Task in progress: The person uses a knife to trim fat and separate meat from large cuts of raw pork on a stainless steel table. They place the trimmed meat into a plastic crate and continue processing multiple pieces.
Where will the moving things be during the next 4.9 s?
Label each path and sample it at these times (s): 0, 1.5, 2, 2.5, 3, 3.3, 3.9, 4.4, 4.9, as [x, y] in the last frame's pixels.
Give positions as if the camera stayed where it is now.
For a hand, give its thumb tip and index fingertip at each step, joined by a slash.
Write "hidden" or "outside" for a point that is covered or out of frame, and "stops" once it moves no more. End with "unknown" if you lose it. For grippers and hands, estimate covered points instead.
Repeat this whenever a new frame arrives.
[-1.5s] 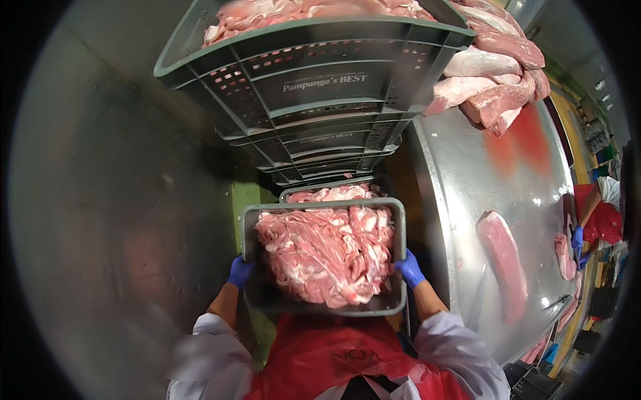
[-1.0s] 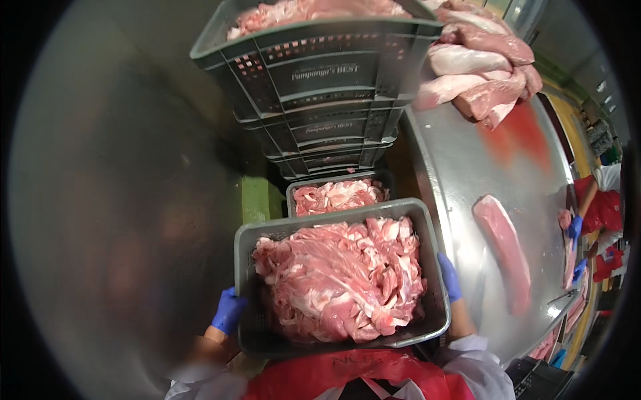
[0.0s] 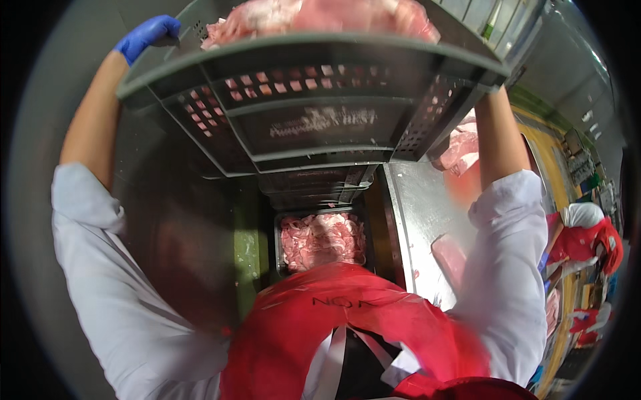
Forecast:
gray crate full of pork trimmings: [316, 85] [315, 92] [320, 88] [330, 80] [406, 100] [447, 117] [509, 150] stops
gray perforated plastic crate: hidden hidden outside outside [384, 389] [317, 321] [323, 239] [320, 234] [313, 238]
left hand: [174, 31]/[176, 40] [219, 49]/[214, 38] unknown
right hand: outside [457, 86]/[478, 91] [485, 367]/[493, 372] outside outside [357, 369]/[362, 370] [357, 282]/[361, 278] [367, 288]/[370, 280] [439, 340]/[448, 332]

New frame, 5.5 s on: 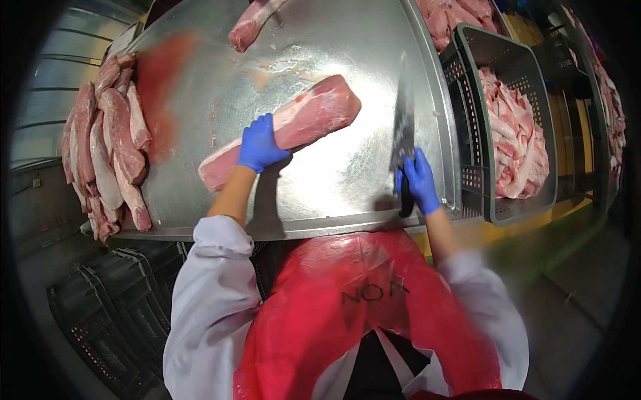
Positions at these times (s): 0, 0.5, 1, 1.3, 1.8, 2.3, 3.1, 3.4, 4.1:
black-handled butcher knife: [404, 140] [365, 115] [358, 141] [372, 177] [353, 107] [352, 143] [346, 177] [399, 128] [368, 149]
long pink pork loin: [283, 130] [301, 133] [294, 135] [297, 131] [318, 129] [324, 130] [309, 138] [309, 138] [288, 143]
long white strip of pork fat: hidden hidden hidden hidden hidden [321, 92] [279, 104] [291, 118] [279, 126]
left hand: [289, 150]/[274, 119] [277, 161]/[262, 129] [273, 161]/[258, 136] [285, 144]/[267, 121] [333, 89]/[322, 93] [331, 93]/[324, 91] [269, 89]/[265, 93] [293, 133]/[296, 112] [266, 135]/[263, 124]
right hand: [404, 158]/[402, 157] [361, 119]/[360, 89] [349, 148]/[350, 119] [377, 197]/[375, 159] [358, 115]/[361, 88] [363, 148]/[353, 115] [359, 189]/[349, 161] [409, 138]/[386, 133] [358, 131]/[337, 124]

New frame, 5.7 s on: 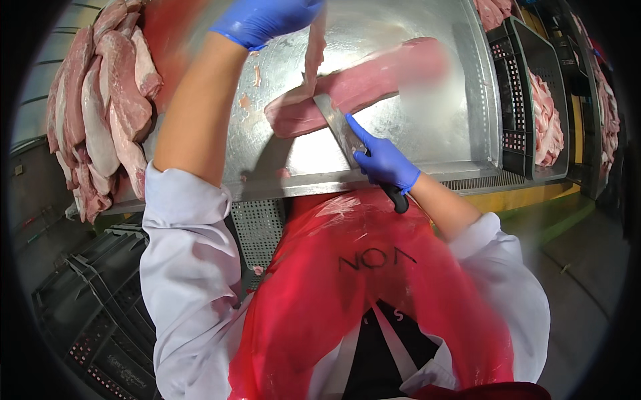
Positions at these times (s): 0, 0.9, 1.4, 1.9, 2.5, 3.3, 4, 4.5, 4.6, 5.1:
black-handled butcher knife: [353, 148] [317, 173] [471, 144] [496, 152] [482, 94] [474, 76] [450, 86] [431, 75] [429, 73] [399, 102]
long pink pork loin: [356, 87] [356, 87] [356, 87] [376, 69] [388, 70] [387, 69] [381, 67] [373, 71] [370, 71] [363, 75]
long white strip of pork fat: [314, 52] [481, 41] [552, 60] [551, 113] stops
long pink strip of pork: hidden hidden hidden hidden hidden [461, 30] [464, 24] [466, 24] [461, 21] [413, 3]
right hand: [356, 145]/[346, 107] [339, 186]/[318, 153] [474, 170]/[473, 144] [492, 159]/[493, 147] [477, 103]/[479, 97] [476, 83]/[479, 62] [453, 77]/[456, 55] [431, 72]/[427, 61] [427, 69]/[423, 53] [401, 102]/[394, 71]

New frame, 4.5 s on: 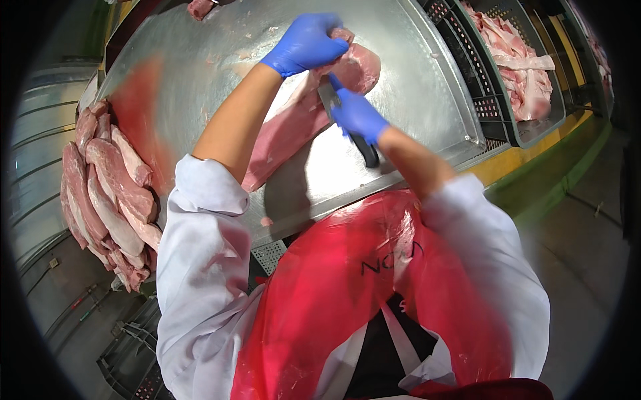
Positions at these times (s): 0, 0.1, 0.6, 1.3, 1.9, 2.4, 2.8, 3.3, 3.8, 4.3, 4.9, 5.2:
black-handled butcher knife: [339, 112] [333, 113] [307, 163] [272, 190] [411, 102] [475, 124] [430, 70] [391, 91] [433, 122] [395, 106] [340, 124] [328, 172]
long pink pork loin: [301, 120] [298, 122] [292, 130] [292, 130] [318, 103] [329, 97] [316, 98] [326, 102] [307, 93] [299, 109] [301, 130] [258, 154]
long pink strip of pork: [335, 45] [327, 47] [239, 102] [166, 290] hidden hidden hidden hidden hidden hidden hidden hidden
small pink pork trimming: hidden hidden hidden hidden hidden hidden hidden hidden hidden [299, 38] [335, 56] [171, 190]
left hand: [343, 40]/[335, 41] [331, 37]/[324, 38] [235, 34]/[231, 46] [132, 345]/[132, 338] [306, 67]/[299, 71] [367, 51]/[364, 54] [343, 35]/[334, 39] [359, 34]/[346, 36] [305, 40]/[294, 38] [303, 48]/[298, 54] [335, 62]/[324, 70] [176, 190]/[176, 179]
right hand: [333, 113]/[333, 97] [326, 113]/[323, 92] [306, 166]/[297, 133] [281, 201]/[266, 167] [410, 119]/[418, 82] [472, 146]/[485, 116] [433, 88]/[441, 51] [393, 94]/[381, 55] [438, 144]/[440, 105] [396, 121]/[404, 80] [329, 128]/[326, 98] [336, 190]/[333, 170]

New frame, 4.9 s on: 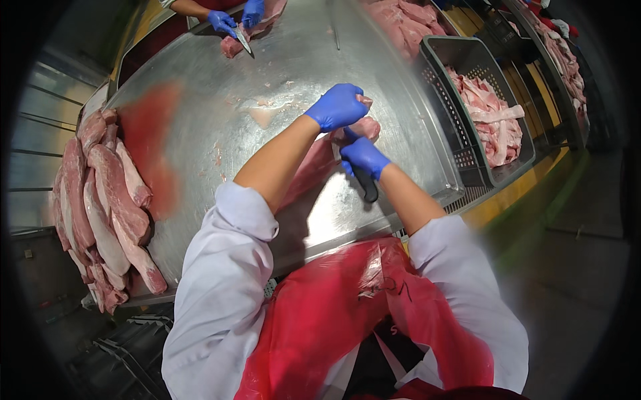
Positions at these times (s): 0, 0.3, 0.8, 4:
black-handled butcher knife: [353, 160] [346, 195] [356, 158] [418, 172]
long pink pork loin: [319, 163] [289, 174] stops
small pink pork trimming: [361, 102] [227, 177] [247, 311] hidden
left hand: [362, 106]/[352, 112] [231, 179]/[228, 172] [228, 284]/[216, 274] unknown
right hand: [345, 162]/[342, 138] [352, 210]/[348, 196] [357, 178]/[355, 161] [431, 188]/[435, 177]

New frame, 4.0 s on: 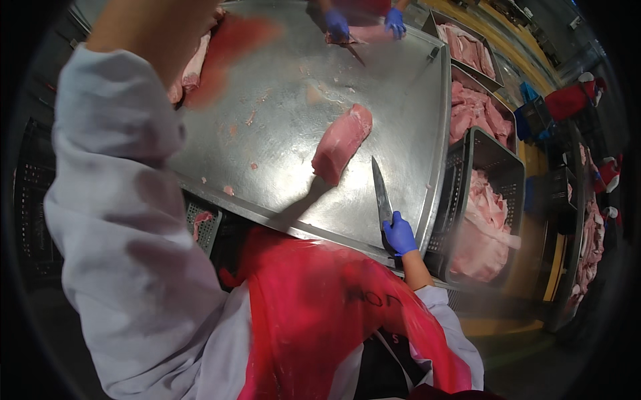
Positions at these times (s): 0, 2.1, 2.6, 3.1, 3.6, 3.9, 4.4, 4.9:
black-handled butcher knife: [385, 208] [420, 169] [415, 195] [398, 201] [369, 183] [372, 173] [368, 171] [363, 167]
long pink pork loin: [342, 143] [342, 143] [343, 121] hidden hidden hidden hidden hidden
left hand: outside [431, 62]/[428, 47] [347, 132]/[333, 106] [465, 65]/[451, 63] [177, 90]/[157, 88] [171, 74]/[163, 77] [182, 79]/[170, 76] [179, 49]/[168, 45]
right hand: [384, 223]/[394, 219] [348, 186]/[334, 156] [403, 217]/[409, 210] [394, 226]/[398, 213] [367, 209]/[378, 194] [362, 198]/[366, 181] [354, 192]/[365, 180] [351, 187]/[356, 175]

